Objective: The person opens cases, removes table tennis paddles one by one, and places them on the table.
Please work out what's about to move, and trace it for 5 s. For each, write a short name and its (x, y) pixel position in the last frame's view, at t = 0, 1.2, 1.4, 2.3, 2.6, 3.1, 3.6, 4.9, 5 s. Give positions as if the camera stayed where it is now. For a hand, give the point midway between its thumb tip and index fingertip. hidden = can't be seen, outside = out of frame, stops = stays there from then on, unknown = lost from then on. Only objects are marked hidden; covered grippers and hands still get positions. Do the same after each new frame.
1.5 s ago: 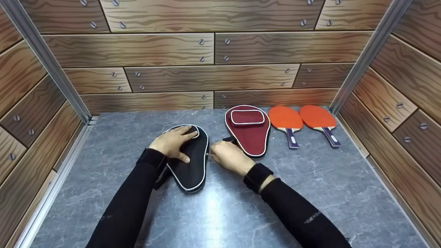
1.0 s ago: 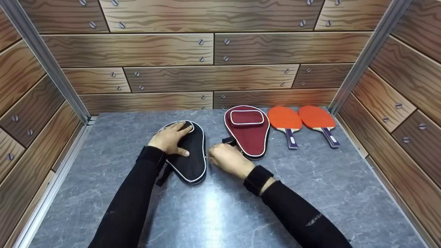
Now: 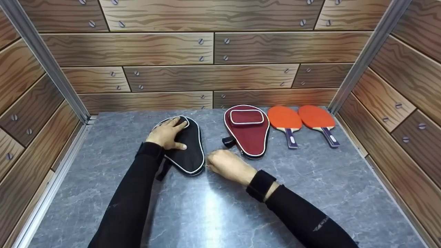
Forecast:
black paddle case with white trim: (181, 144) (181, 149) (182, 149) (181, 149) (181, 149) (181, 149) (181, 149) (197, 172) (196, 172)
left hand: (194, 137) (185, 152) (185, 152) (185, 152) (184, 152) (184, 151) (186, 153) (205, 174) (208, 179)
right hand: (217, 169) (229, 157) (230, 159) (228, 171) (223, 175) (214, 177) (217, 170) (235, 155) (236, 155)

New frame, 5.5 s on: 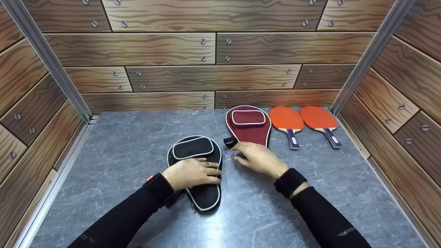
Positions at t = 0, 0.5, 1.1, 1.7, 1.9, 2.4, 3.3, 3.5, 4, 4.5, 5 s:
black paddle case with white trim: (197, 172) (200, 164) (198, 157) (197, 157) (197, 157) (195, 162) (196, 173) (196, 176) stops
red table tennis paddle with purple handle: hidden hidden (215, 155) (215, 155) (215, 155) (215, 155) (215, 155) (215, 155) (215, 155) (215, 155) (222, 160)
left hand: (219, 183) (215, 174) (207, 168) (204, 162) (200, 155) (186, 146) (174, 161) (173, 166) (177, 171) (214, 182) (238, 193)
right hand: (239, 157) (236, 158) (233, 163) (231, 169) (231, 170) (236, 171) (247, 177) (249, 177) stops

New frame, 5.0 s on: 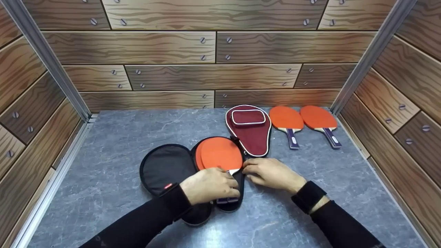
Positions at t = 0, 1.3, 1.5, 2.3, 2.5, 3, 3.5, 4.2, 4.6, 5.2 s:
red table tennis paddle with purple handle: (223, 162) (218, 155) (218, 154) (214, 145) (211, 143) (207, 133) (187, 119) (159, 109) (143, 106) (128, 109)
left hand: (237, 192) (229, 181) (227, 179) (214, 159) (210, 152) (200, 143) (182, 131) (154, 123) (138, 121) (126, 122)
right hand: (251, 177) (251, 177) (251, 178) (248, 185) stops

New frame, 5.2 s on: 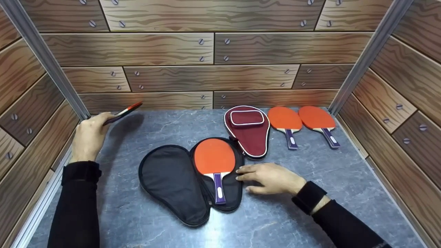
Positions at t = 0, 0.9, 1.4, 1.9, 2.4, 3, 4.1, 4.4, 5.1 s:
red table tennis paddle with purple handle: (127, 110) (110, 120) (111, 124) (113, 127) stops
left hand: (124, 123) (113, 135) (121, 145) (125, 153) (125, 155) (142, 141) (214, 177) (220, 184) (228, 197)

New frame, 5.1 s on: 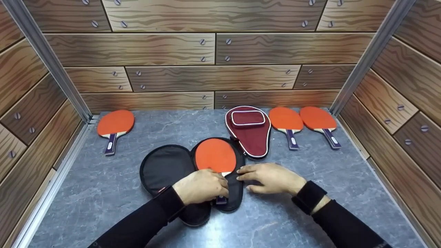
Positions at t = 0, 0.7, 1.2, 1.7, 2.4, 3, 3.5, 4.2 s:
red table tennis paddle with purple handle: (216, 163) (215, 163) (215, 159) (214, 154) (212, 146) (215, 138) (202, 124) (177, 115)
left hand: (229, 197) (230, 198) (229, 190) (229, 182) (223, 163) (213, 143) (201, 130) (178, 122)

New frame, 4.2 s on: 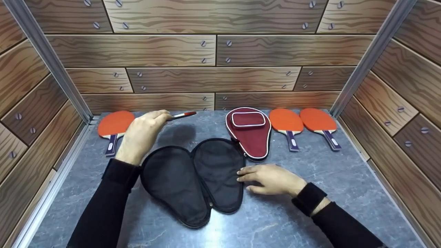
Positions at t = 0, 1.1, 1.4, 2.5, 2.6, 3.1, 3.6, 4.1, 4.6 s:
red table tennis paddle with purple handle: (178, 116) (156, 120) (151, 121) (151, 126) stops
left hand: (179, 123) (160, 128) (159, 133) (159, 152) (159, 152) (153, 156) (157, 150) (162, 155) (165, 156)

